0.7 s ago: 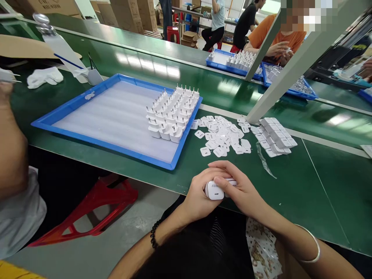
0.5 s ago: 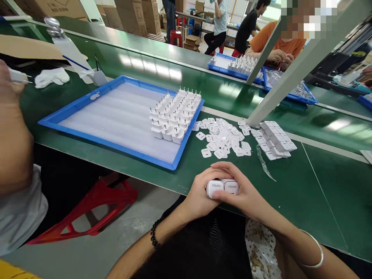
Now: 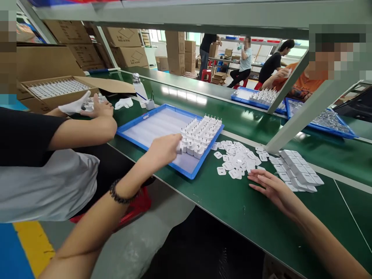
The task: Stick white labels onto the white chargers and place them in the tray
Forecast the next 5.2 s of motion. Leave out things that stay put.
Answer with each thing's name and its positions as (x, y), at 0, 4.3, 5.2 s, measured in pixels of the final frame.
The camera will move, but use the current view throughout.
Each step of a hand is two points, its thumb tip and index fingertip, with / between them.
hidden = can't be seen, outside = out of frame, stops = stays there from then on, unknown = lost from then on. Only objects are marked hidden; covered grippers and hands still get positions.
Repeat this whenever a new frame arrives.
white charger: hidden (343, 222) (282, 212)
left hand: (178, 152)/(181, 146) (246, 201)/(261, 189) (270, 209)/(288, 209)
right hand: (258, 174)/(251, 171) (335, 223)/(343, 233) (359, 213)/(357, 213)

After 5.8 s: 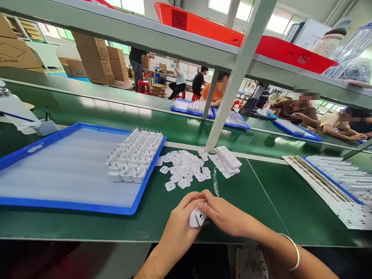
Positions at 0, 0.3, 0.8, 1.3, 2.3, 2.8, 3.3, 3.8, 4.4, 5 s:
white charger: (197, 219) (181, 208) (179, 215) (187, 227) (189, 231) (187, 219) (186, 219) (187, 223) (182, 216) (185, 215)
white charger: (205, 212) (195, 201) (193, 205) (199, 215) (202, 218) (201, 212) (198, 212) (200, 216) (196, 209) (197, 208)
white square label: hidden (205, 171) (212, 185) (200, 212) (203, 216) (201, 212) (199, 211) (201, 214) (197, 209) (198, 207)
white square label: hidden hidden hidden hidden hidden hidden hidden hidden (207, 175) (207, 188)
left hand: (206, 216)/(210, 202) (199, 210)/(196, 196) (195, 213)/(193, 195) (195, 221)/(198, 204) (197, 225)/(202, 208) (205, 225)/(202, 204) (203, 222)/(199, 203) (204, 227)/(202, 208) (201, 221)/(198, 203) (201, 218)/(197, 201)
right hand: (200, 199)/(200, 207) (205, 177)/(203, 171) (212, 183)/(205, 181) (202, 214)/(199, 211) (201, 217)/(207, 209) (201, 213)/(206, 204) (201, 214)/(205, 204) (193, 220)/(197, 205) (207, 178)/(211, 172) (207, 191)/(207, 188)

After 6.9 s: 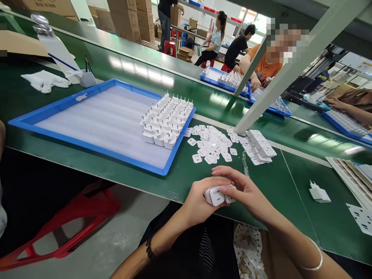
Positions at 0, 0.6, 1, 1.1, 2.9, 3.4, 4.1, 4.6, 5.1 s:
white charger: (214, 196) (213, 198) (212, 189) (211, 188) hidden hidden (139, 139) stops
white charger: (319, 194) (319, 194) (319, 194) (319, 194) (319, 194) (331, 189) (247, 198) (223, 184) (226, 191)
white square label: (217, 196) (216, 198) (214, 190) (214, 189) hidden hidden hidden hidden hidden
white square label: hidden hidden hidden hidden hidden hidden hidden (233, 148) (245, 181)
right hand: (220, 187)/(214, 174) (212, 184)/(209, 184) (205, 205)/(205, 178) (205, 203)/(205, 177) (293, 174)/(284, 170) (322, 181)/(324, 179) (255, 216)/(248, 189) (230, 148)/(229, 144) (244, 179)/(243, 180)

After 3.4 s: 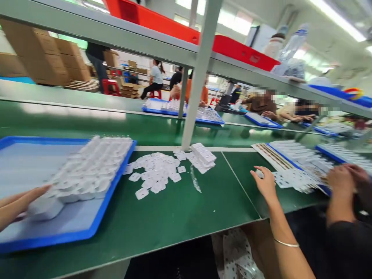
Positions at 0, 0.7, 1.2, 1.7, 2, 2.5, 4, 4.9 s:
white charger: (259, 174) (186, 220) (163, 217) (164, 223) (169, 228) (168, 232) (167, 229) (161, 238)
white square label: hidden hidden (182, 171) (181, 203) (172, 228) (171, 230) (169, 227) (160, 236)
right hand: (252, 171)/(254, 168) (192, 235)/(186, 210) (179, 172)/(178, 169) (177, 202)/(180, 203) (174, 228)/(181, 233) (173, 228)/(184, 235) (169, 222)/(189, 227) (174, 203)/(178, 229)

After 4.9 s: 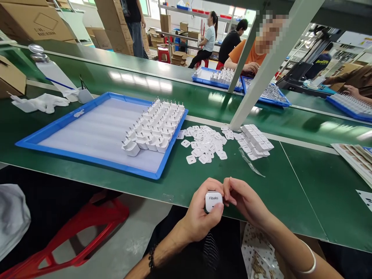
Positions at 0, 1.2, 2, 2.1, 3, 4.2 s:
white charger: (213, 202) (220, 203) (137, 159) (139, 152) (144, 154) hidden
left hand: (224, 203)/(225, 198) (216, 203)/(231, 200) (146, 166)/(139, 151) (140, 162)/(138, 148) (141, 158)/(142, 150) (214, 192)/(222, 181)
right hand: (228, 176)/(229, 201) (223, 213)/(231, 209) (217, 188)/(222, 196) (218, 188)/(222, 196) (220, 188)/(224, 196) (283, 166)/(288, 164)

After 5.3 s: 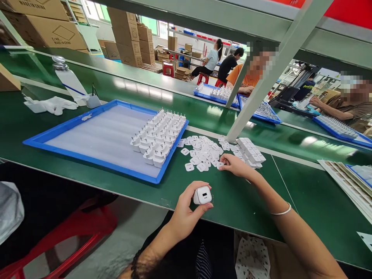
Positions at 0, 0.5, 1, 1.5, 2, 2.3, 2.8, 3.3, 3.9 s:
white charger: (202, 196) (203, 197) (210, 210) (210, 211) (211, 211) (212, 210) (213, 207) stops
white square label: (220, 165) (219, 196) (217, 212) (217, 211) (217, 210) (219, 210) (219, 207) (218, 206) (214, 205)
left hand: (211, 203)/(209, 188) (209, 205)/(207, 189) (215, 223)/(212, 201) (217, 227)/(215, 201) (219, 228)/(217, 201) (219, 224)/(218, 200) (219, 223)/(217, 198) (218, 222)/(217, 196) (216, 221)/(215, 197)
right hand: (219, 168)/(221, 164) (221, 196)/(225, 197) (218, 207)/(222, 211) (219, 206)/(223, 210) (218, 208)/(225, 211) (219, 205)/(228, 210) (218, 207)/(229, 209) (216, 205)/(230, 210) (213, 206)/(232, 214)

